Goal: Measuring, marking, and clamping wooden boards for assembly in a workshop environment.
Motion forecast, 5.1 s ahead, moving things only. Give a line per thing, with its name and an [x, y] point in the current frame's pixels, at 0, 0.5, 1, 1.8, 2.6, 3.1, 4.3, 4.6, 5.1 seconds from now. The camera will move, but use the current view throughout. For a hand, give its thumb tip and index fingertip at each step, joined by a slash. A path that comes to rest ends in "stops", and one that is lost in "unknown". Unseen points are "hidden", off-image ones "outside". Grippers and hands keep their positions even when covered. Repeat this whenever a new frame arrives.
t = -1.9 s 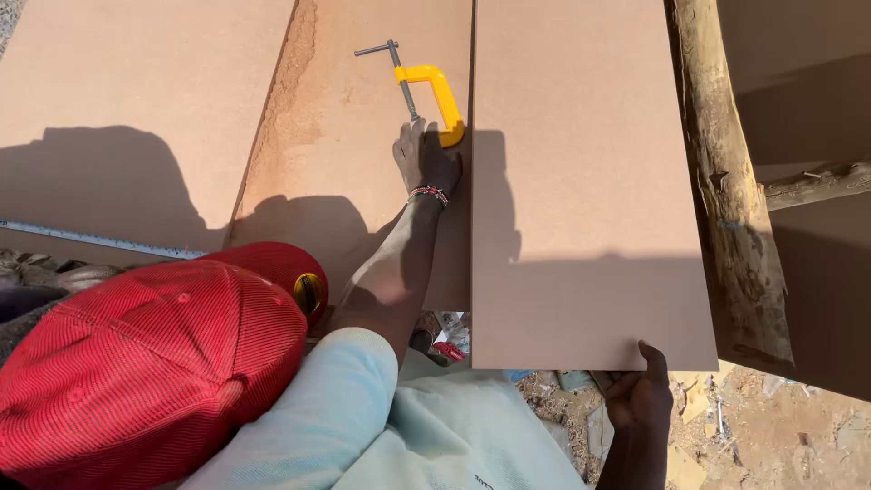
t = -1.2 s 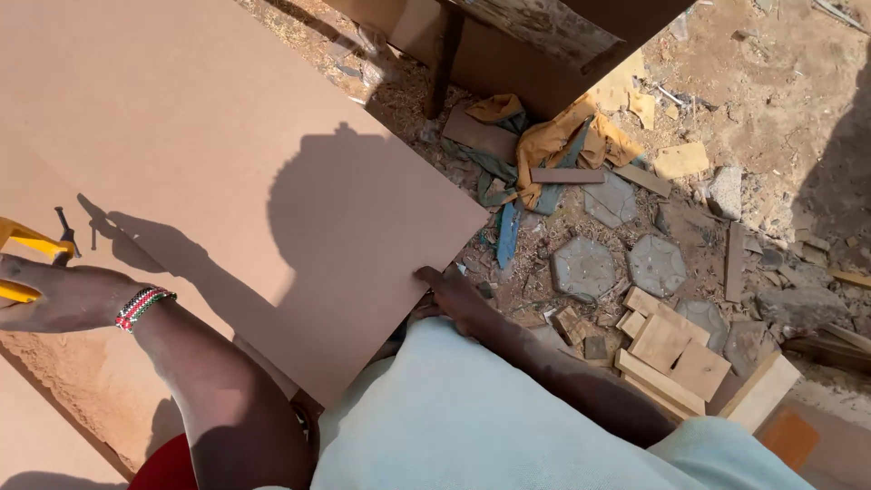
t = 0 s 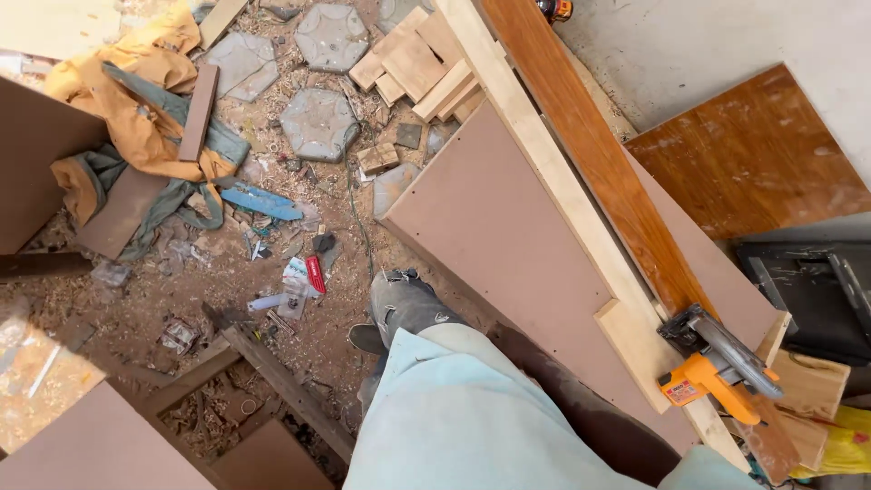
yellow C-clamp: [82, 416] [183, 163] [521, 58] outside outside [463, 61] [314, 125] [321, 136] [338, 142]
try square with red handle: [314, 275] [314, 275] [314, 275] [314, 275] [314, 275] [314, 275] [319, 280] [327, 262] [321, 265]
right hand: [478, 333]/[488, 331] [471, 189]/[454, 200] [535, 57]/[526, 73] outside outside [337, 129]/[328, 128] [327, 265]/[326, 268] [313, 260]/[319, 263] [300, 275]/[313, 271]

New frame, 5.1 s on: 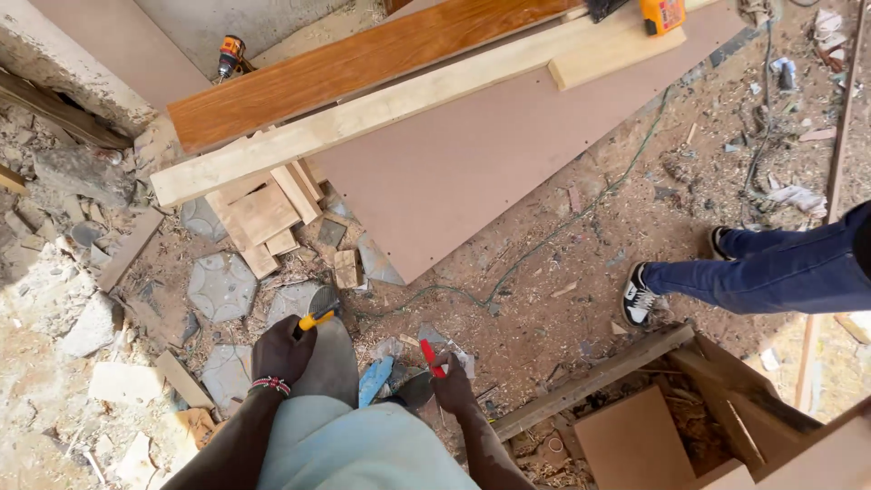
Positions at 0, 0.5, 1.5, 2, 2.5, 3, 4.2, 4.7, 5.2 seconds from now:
yellow C-clamp: [313, 320] [372, 264] [699, 91] outside outside outside outside outside outside
try square with red handle: [431, 358] [527, 279] [730, 139] outside outside outside outside outside outside
left hand: [311, 330]/[301, 342] [378, 266]/[360, 286] [694, 86]/[681, 90] outside outside outside outside unknown
right hand: [436, 382]/[435, 368] [545, 295]/[538, 294] [756, 147]/[748, 143] outside outside outside outside outside outside

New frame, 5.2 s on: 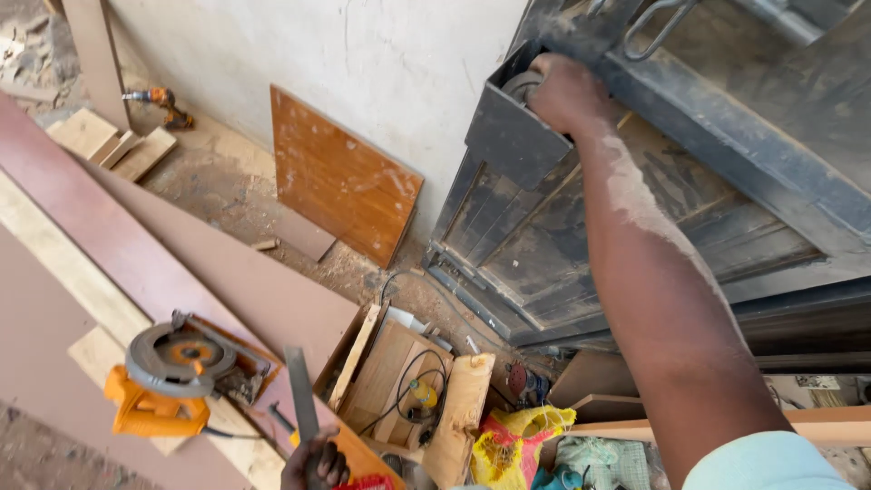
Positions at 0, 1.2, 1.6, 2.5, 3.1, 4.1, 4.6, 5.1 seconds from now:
yellow C-clamp: [302, 438] [477, 269] [473, 265] [457, 278] [352, 401] outside outside outside
try square with red handle: [310, 429] [479, 236] [476, 230] [473, 258] [376, 400] outside outside outside
gray grinding disc: [523, 87] [583, 179] [561, 194] [490, 196] hidden hidden hidden hidden
left hand: [325, 433]/[339, 426] [532, 267]/[508, 296] [525, 267]/[509, 262] [511, 287]/[496, 272] [405, 404]/[424, 398] outside outside outside
right hand: [529, 86]/[531, 55] [645, 186]/[644, 161] [588, 210]/[592, 148] [540, 247]/[490, 224] [495, 241]/[514, 238] [487, 244]/[468, 237] [514, 207]/[522, 196] [417, 331]/[428, 287]

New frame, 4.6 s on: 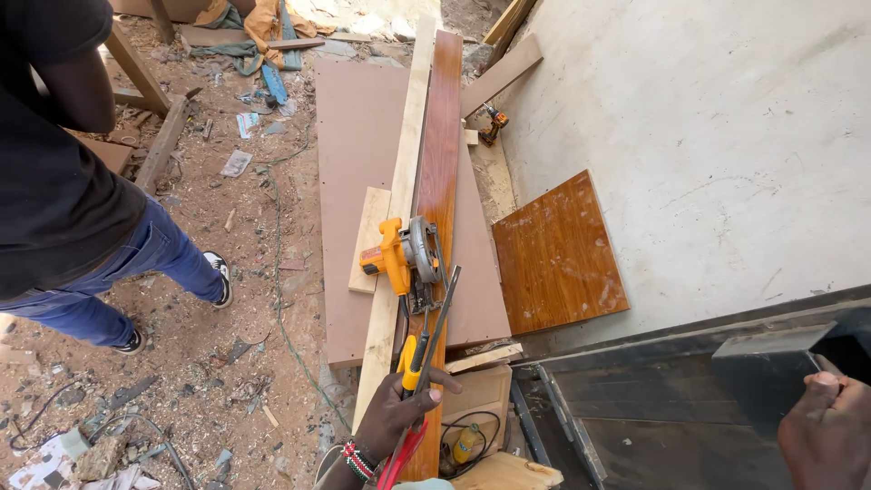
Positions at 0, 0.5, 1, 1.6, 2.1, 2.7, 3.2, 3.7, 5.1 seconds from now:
yellow C-clamp: [411, 361] [391, 370] outside outside outside outside outside outside [320, 267]
try square with red handle: [426, 370] [410, 376] outside outside outside outside outside outside [325, 285]
left hand: [439, 389]/[456, 394] [421, 401]/[418, 427] outside outside outside outside outside outside [331, 272]/[331, 286]
right hand: [823, 372]/[820, 374] [767, 363]/[762, 354] outside outside outside outside outside outside unknown

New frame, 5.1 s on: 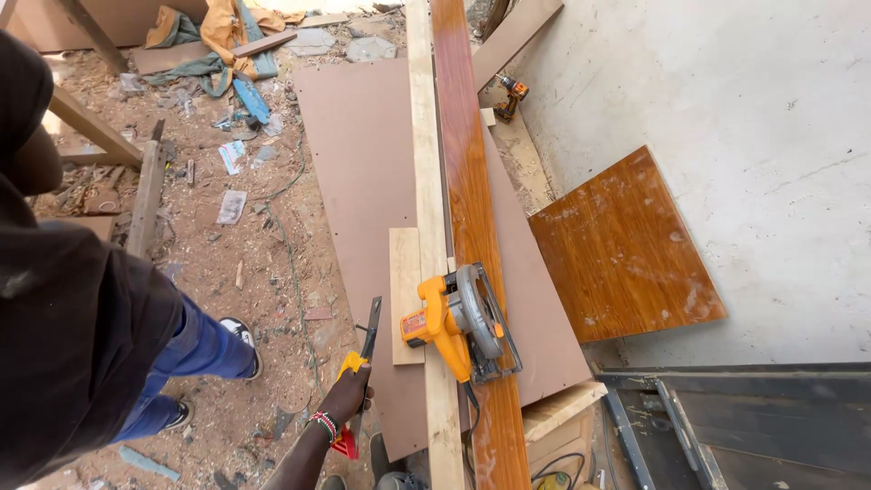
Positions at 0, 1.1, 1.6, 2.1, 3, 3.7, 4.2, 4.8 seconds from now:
yellow C-clamp: [354, 365] [366, 221] [366, 221] hidden hidden hidden hidden hidden
try square with red handle: [362, 374] [394, 235] [394, 235] hidden hidden hidden hidden hidden

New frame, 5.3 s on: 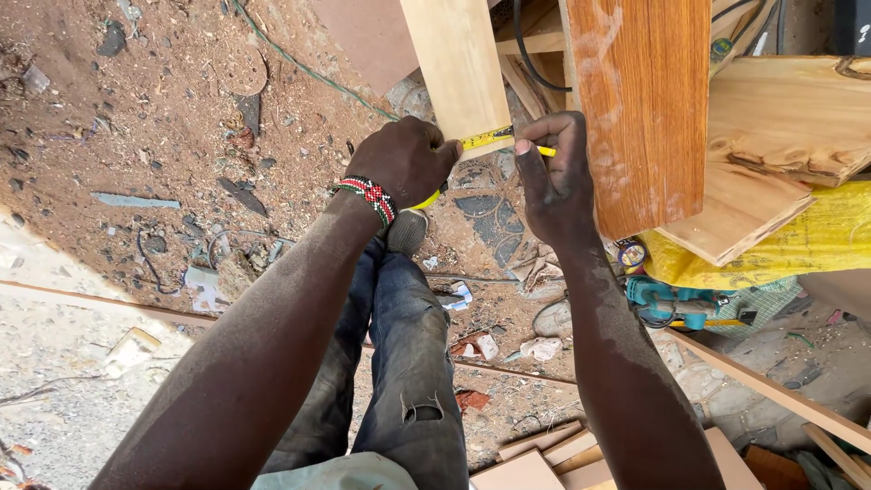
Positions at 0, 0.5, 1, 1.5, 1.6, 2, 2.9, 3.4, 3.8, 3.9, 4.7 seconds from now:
short yellow pencil: [543, 150] [518, 142] [510, 150] [510, 152] [508, 152] [508, 152] [513, 150] [513, 153] [515, 156] [531, 172] outside
yellow tape measure: [425, 199] [426, 200] [431, 195] [445, 160] [444, 159] [445, 161] [409, 194] [414, 197] [414, 199] [415, 200] outside
left hand: [454, 147]/[445, 171] [451, 143]/[443, 166] [448, 141]/[439, 165] [447, 139]/[439, 165] [448, 138]/[439, 162] [446, 140]/[438, 163] [446, 169]/[445, 177] [447, 169]/[444, 175] [446, 165]/[445, 175] [442, 158]/[442, 170] outside
right hand: [532, 141]/[531, 134] [510, 140]/[508, 131] [493, 148]/[497, 141] [488, 146]/[494, 140] [489, 145]/[492, 144] [493, 144]/[492, 142] [500, 148]/[497, 142] [502, 151]/[498, 146] [502, 149]/[501, 141] [507, 162]/[513, 158] outside

